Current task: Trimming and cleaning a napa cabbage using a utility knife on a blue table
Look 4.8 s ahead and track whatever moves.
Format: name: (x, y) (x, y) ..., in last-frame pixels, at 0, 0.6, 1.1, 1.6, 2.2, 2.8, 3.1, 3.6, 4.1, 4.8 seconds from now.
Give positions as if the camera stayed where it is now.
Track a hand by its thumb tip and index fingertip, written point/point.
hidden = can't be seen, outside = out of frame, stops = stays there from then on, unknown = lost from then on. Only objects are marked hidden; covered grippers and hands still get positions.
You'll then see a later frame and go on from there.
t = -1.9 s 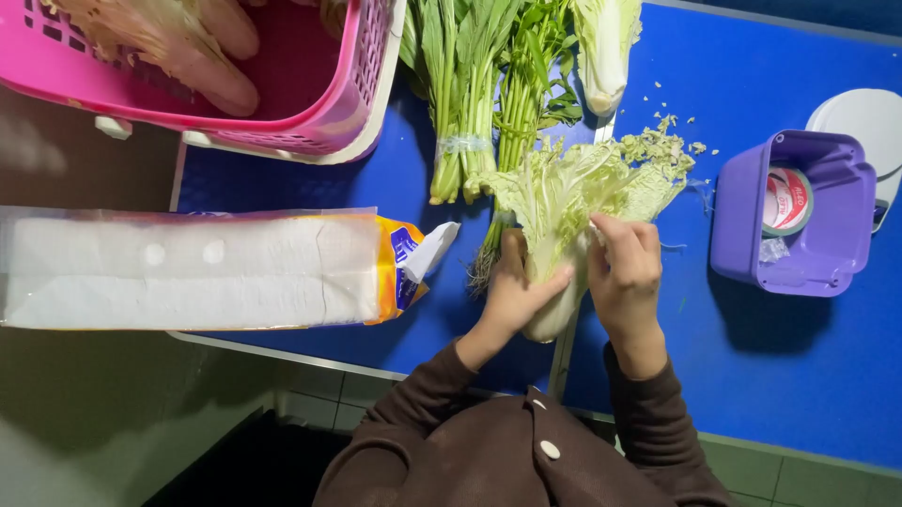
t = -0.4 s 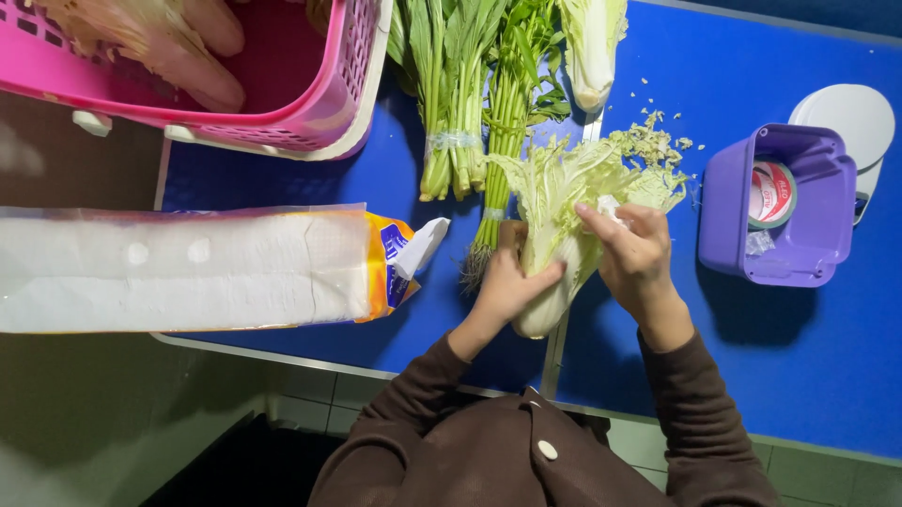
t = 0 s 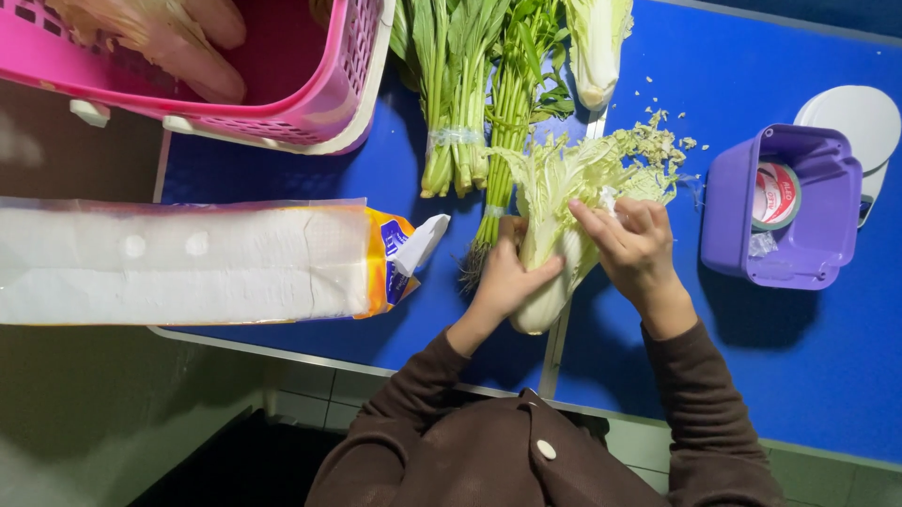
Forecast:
napa cabbage with loose open leaves: (567, 223) (569, 217) (564, 209) (552, 194) (533, 181) (530, 180) (536, 184) (541, 193) stops
crumpled white tissue: (609, 201) (599, 219) (609, 187) (590, 253) (578, 277) (578, 277) (578, 277) (578, 277) (578, 277) (592, 267)
blue utility knife: hidden hidden hidden (535, 304) (535, 304) (571, 263) (611, 256) (602, 236) (611, 238) (633, 253)
left hand: (564, 260)/(528, 227) (562, 254)/(526, 223) (555, 244)/(521, 211) (536, 224)/(503, 185) (526, 217)/(493, 172) (524, 214)/(492, 172) (520, 198)/(505, 195) (515, 202)/(517, 200) (511, 198)/(511, 197) (511, 203)/(511, 204)
right hand: (615, 220)/(572, 202) (630, 223)/(607, 206) (646, 209)/(621, 182) (613, 266)/(604, 257) (578, 263)/(586, 253) (565, 278)/(575, 253) (598, 271)/(627, 240) (605, 265)/(609, 237) (607, 265)/(617, 234) (600, 258)/(609, 258)

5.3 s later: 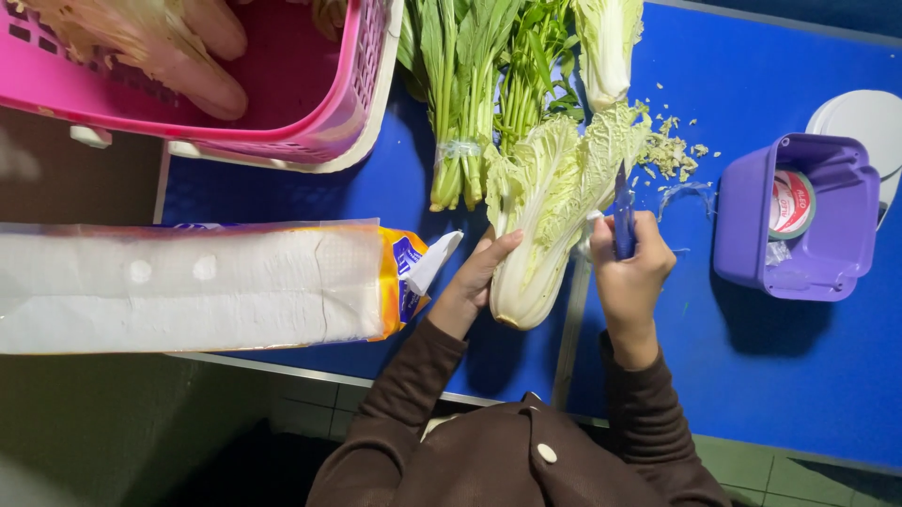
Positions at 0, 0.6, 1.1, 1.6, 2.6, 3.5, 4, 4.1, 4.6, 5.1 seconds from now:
napa cabbage with loose open leaves: (551, 213) (550, 209) (550, 208) (546, 208) (555, 221) (547, 209) (543, 205) (543, 205) (545, 206) (535, 190)
crumpled white tissue: (591, 230) (608, 234) (597, 230) (585, 237) (587, 233) (541, 323) (569, 273) (575, 262) (569, 254) (612, 232)
blue utility knife: (623, 221) (649, 224) (645, 226) (629, 234) (611, 211) (565, 294) (623, 273) (629, 268) (593, 270) (622, 278)
left hand: (533, 222)/(528, 223) (526, 222)/(518, 216) (526, 224)/(520, 215) (527, 216)/(523, 218) (551, 238)/(538, 217) (535, 229)/(523, 225) (536, 212)/(529, 221) (535, 210)/(526, 217) (539, 217)/(525, 211) (531, 224)/(520, 213)
right hand: (600, 219)/(610, 226) (620, 221)/(629, 228) (609, 217)/(617, 221) (596, 224)/(604, 228) (594, 211)/(603, 221) (550, 299)/(560, 294) (585, 270)/(593, 266) (587, 268)/(595, 261) (569, 265)/(578, 264) (609, 303)/(627, 250)

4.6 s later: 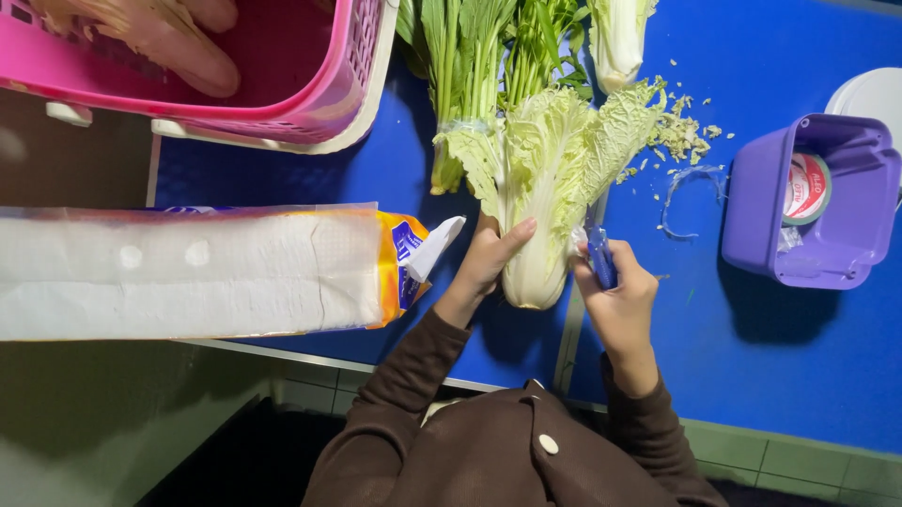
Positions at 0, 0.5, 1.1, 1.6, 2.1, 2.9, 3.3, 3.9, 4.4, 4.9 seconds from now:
napa cabbage with loose open leaves: (551, 190) (541, 173) (533, 164) (540, 167) (538, 163) (534, 165) (533, 165) (532, 165) (535, 166) (562, 185)
crumpled white tissue: (578, 244) (628, 220) stops
blue utility knife: (600, 258) (630, 266) (586, 301) (586, 289) (623, 299) (644, 266) (653, 267) (677, 265) (648, 237) (633, 267)
left hand: (544, 202)/(529, 195) (536, 209)/(524, 197) (523, 217)/(524, 194) (528, 221)/(532, 199) (526, 217)/(532, 198) (525, 206)/(522, 191) (523, 207)/(519, 190) (522, 207)/(521, 189) (524, 207)/(524, 192) (550, 210)/(539, 212)
right hand: (574, 252)/(584, 251) (615, 292)/(637, 238) (583, 329)/(589, 281) (578, 318)/(589, 269) (630, 314)/(633, 267) (639, 285)/(650, 256) (654, 287)/(667, 259) (670, 287)/(695, 260) (615, 255)/(655, 226) (637, 271)/(627, 263)

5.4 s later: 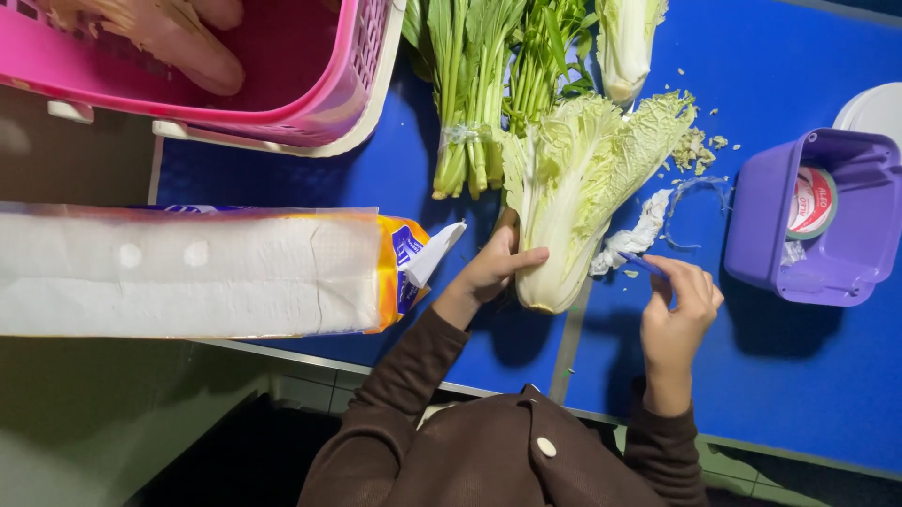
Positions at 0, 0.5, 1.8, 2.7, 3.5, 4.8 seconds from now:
napa cabbage with loose open leaves: (575, 194) (576, 193) (556, 168) (520, 155) stops
blue utility knife: (645, 266) (666, 264) (582, 287) (573, 302) (573, 321) (576, 311)
left hand: (553, 250)/(534, 207) (533, 233)/(538, 208) (522, 241)/(526, 195) (531, 234)/(506, 189) (536, 232)/(523, 195) (536, 233)/(527, 203)
right hand: (658, 272)/(644, 264) (650, 277)/(657, 263) (576, 298)/(592, 239) (568, 319)/(584, 273) (579, 290)/(581, 260) (586, 286)/(583, 259)

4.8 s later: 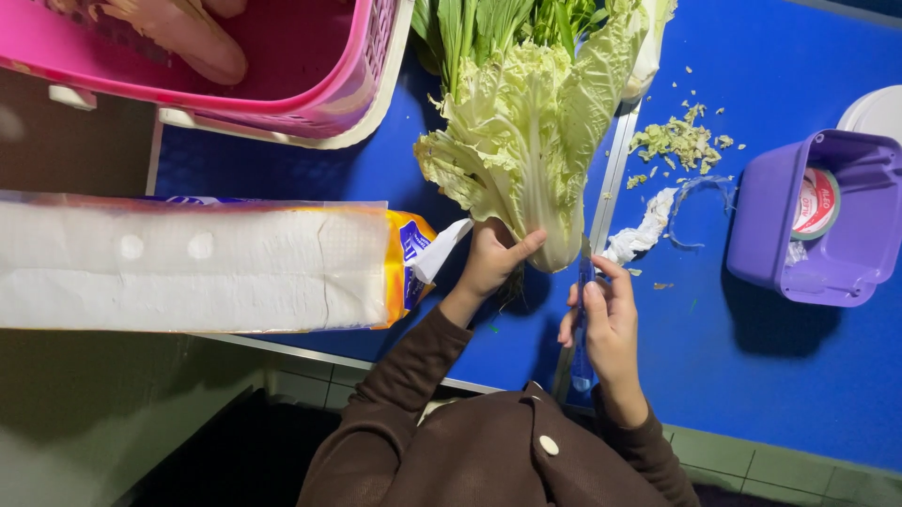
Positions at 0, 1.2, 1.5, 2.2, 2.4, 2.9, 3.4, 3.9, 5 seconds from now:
napa cabbage with loose open leaves: (533, 151) (537, 155) (534, 151) (539, 155) (561, 165) (567, 179) (567, 180) (565, 181) (584, 168)
blue utility knife: (584, 310) (647, 281) (648, 287) (666, 288) (657, 257) (614, 209) (590, 213) (596, 221) (544, 289)
left hand: (545, 231)/(535, 201) (545, 234)/(532, 201) (542, 230)/(529, 198) (546, 231)/(525, 195) (553, 243)/(520, 184) (553, 244)/(519, 193) (557, 248)/(524, 198) (553, 251)/(521, 198) (552, 258)/(529, 227)
right hand: (594, 285)/(592, 258) (642, 289)/(649, 255) (644, 297)/(649, 266) (663, 296)/(668, 259) (672, 274)/(658, 251) (619, 221)/(613, 200) (596, 224)/(587, 203) (599, 231)/(594, 211) (542, 302)/(550, 255)

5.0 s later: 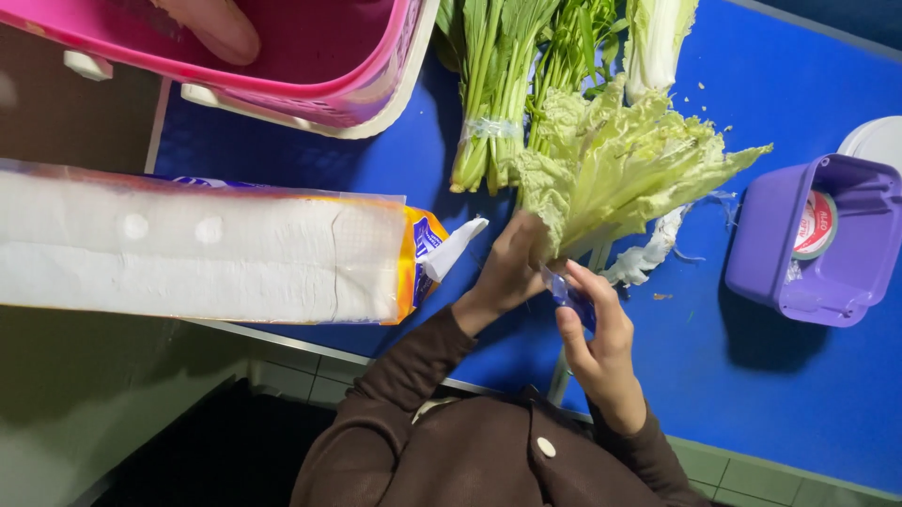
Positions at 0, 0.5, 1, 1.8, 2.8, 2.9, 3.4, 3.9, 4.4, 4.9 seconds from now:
napa cabbage with loose open leaves: (606, 176) (626, 188) (632, 198) (621, 190) stops
blue utility knife: (567, 294) (706, 300) (748, 219) (737, 200) (799, 145) (780, 143) (764, 141) (772, 146) (728, 195) (688, 212)
left hand: (566, 264)/(547, 231) (567, 266)/(553, 225) (571, 271)/(556, 227) (568, 258)/(552, 225) (560, 259)/(557, 214) (560, 258)/(557, 215) (561, 256)/(557, 213) (558, 255)/(556, 212) (559, 257)/(556, 211) (563, 261)/(559, 219)
right hand: (564, 307)/(574, 260) (698, 323)/(715, 265) (744, 228)/(721, 153) (740, 212)/(716, 150) (781, 147)/(795, 108) (772, 149)/(773, 115) (771, 143)/(767, 199) (771, 147)/(813, 140) (719, 208)/(759, 146) (671, 223)/(667, 168)

